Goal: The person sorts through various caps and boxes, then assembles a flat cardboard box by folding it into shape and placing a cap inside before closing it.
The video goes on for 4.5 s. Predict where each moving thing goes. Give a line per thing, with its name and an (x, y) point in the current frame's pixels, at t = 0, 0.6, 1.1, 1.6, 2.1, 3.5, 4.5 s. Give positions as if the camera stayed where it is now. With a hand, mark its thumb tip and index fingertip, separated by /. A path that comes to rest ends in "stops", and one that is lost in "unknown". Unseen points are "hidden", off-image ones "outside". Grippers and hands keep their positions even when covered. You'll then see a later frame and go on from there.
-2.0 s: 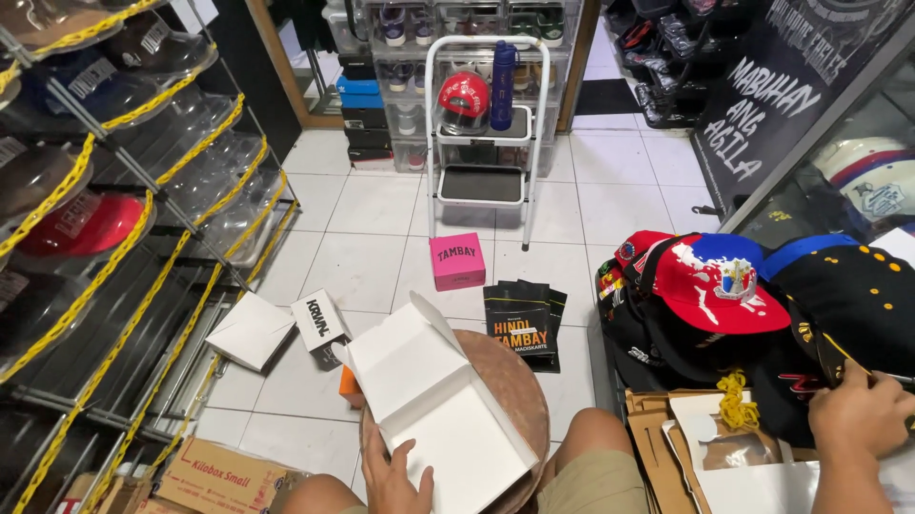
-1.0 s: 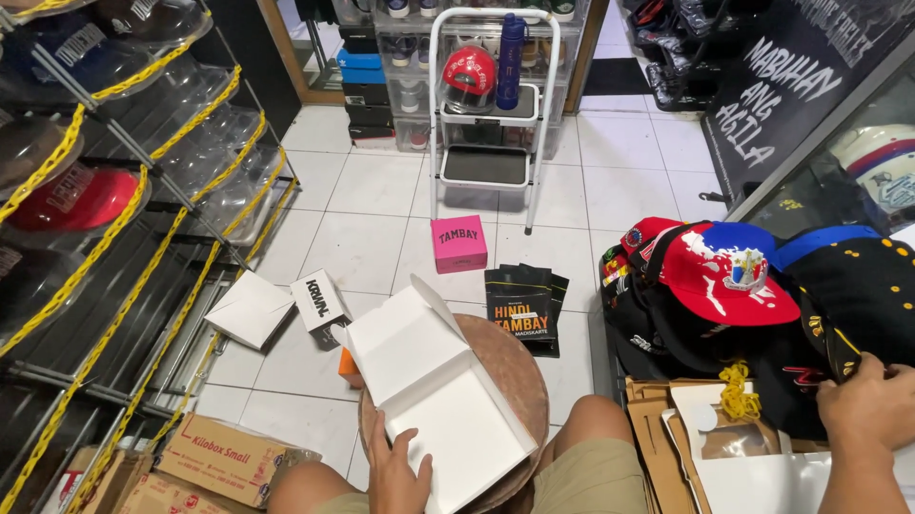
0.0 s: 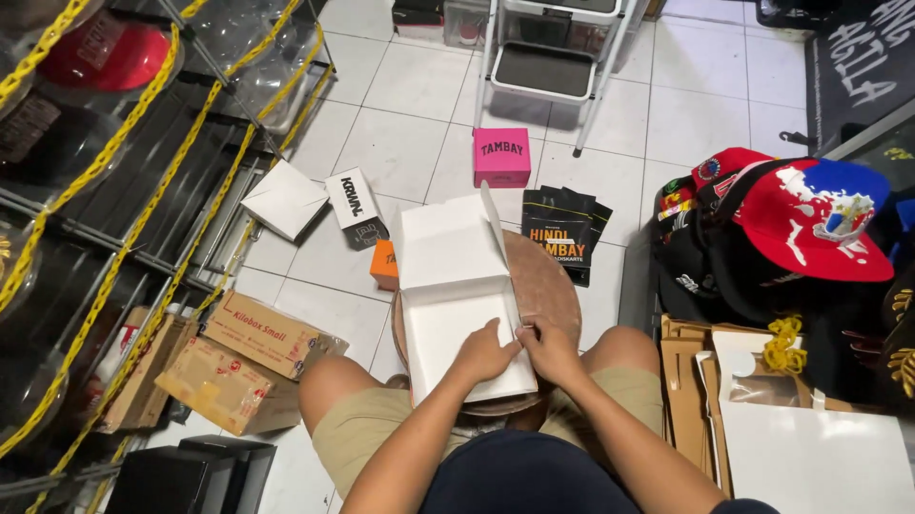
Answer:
white cardboard box with flame print: (460, 297) (458, 285) (465, 277) (468, 274) (468, 277) (466, 280) (465, 272)
black cap with gold laurels: (901, 328) (901, 328) (901, 328) (901, 328) (901, 328) (901, 328) outside
left hand: (518, 343)/(495, 322) (521, 308)/(523, 310) (526, 315)/(527, 318) (524, 316)/(525, 323) (523, 318)/(525, 324) (518, 330)/(517, 331) (521, 329)/(519, 330)
right hand: (521, 334)/(523, 324) outside outside outside outside outside outside

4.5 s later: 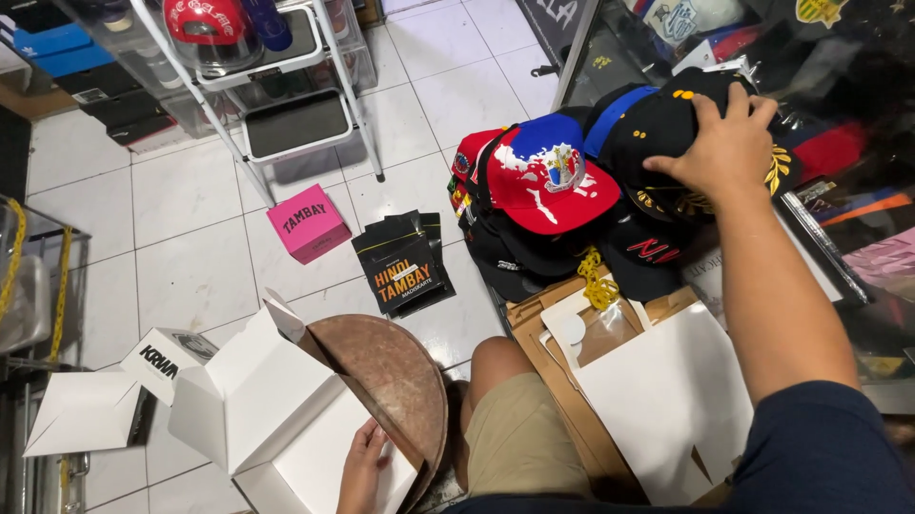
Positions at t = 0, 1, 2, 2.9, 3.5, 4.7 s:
white cardboard box with flame print: (293, 410) (287, 408) (293, 413) (299, 421) (282, 441) (318, 418)
left hand: (378, 427)/(384, 421) (373, 427)/(380, 422) (369, 421)/(379, 417) (371, 419)/(361, 415) (284, 451)/(323, 411) outside/(258, 485)
right hand: (652, 165)/(699, 99) (656, 150)/(735, 104) (692, 155)/(791, 130) (375, 404)/(377, 397) (373, 435)/(355, 415) (301, 479)/(320, 490)

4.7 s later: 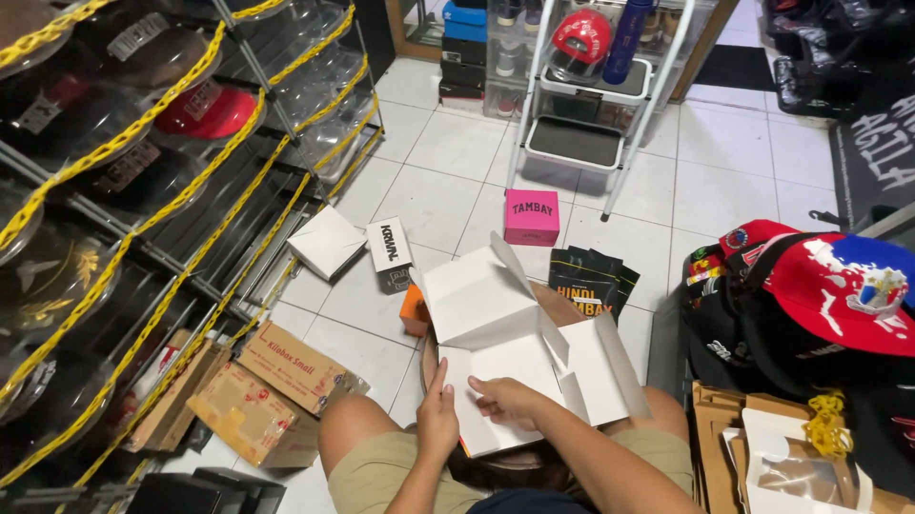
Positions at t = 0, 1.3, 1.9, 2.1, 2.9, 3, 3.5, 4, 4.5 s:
white cardboard box with flame print: (512, 347) (503, 357) (505, 358) (511, 357) (508, 362) (506, 361) (493, 365) stops
left hand: (448, 390)/(445, 360) (440, 401)/(455, 359) (476, 421)/(466, 385) (477, 424)/(489, 398) (516, 437)/(491, 401) (514, 434)/(491, 403) (528, 409)/(515, 386) (461, 380)/(456, 370) (522, 432)/(512, 380)
right hand: (473, 380)/(474, 401) (519, 460)/(520, 437) (533, 449)/(525, 445) (546, 441)/(540, 422) (552, 428)/(563, 387) (552, 427)/(557, 384) (551, 425)/(535, 391) (555, 433)/(543, 388) (548, 430)/(547, 370)

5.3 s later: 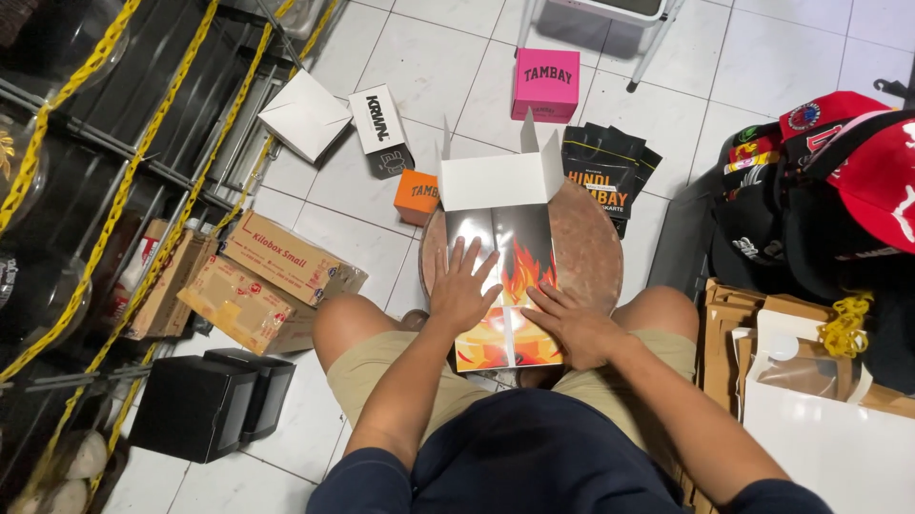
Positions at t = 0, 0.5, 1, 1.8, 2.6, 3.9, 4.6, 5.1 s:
white cardboard box with flame print: (500, 257) (507, 252) (523, 240) (514, 240) (518, 264) (499, 219) (501, 257) (496, 237)
left hand: (499, 287)/(495, 255) (482, 269)/(435, 218) (489, 330)/(497, 263) (460, 370)/(510, 310) (494, 369)/(516, 337) (483, 309)/(477, 274) (478, 345)/(485, 304) (473, 360)/(500, 327)
right hand: (573, 356)/(529, 312) (554, 340)/(536, 334) (571, 382)/(553, 380) (598, 317)/(546, 267) (563, 359)/(559, 294) (539, 294)/(552, 273) (552, 322)/(551, 292) (541, 331)/(536, 294)

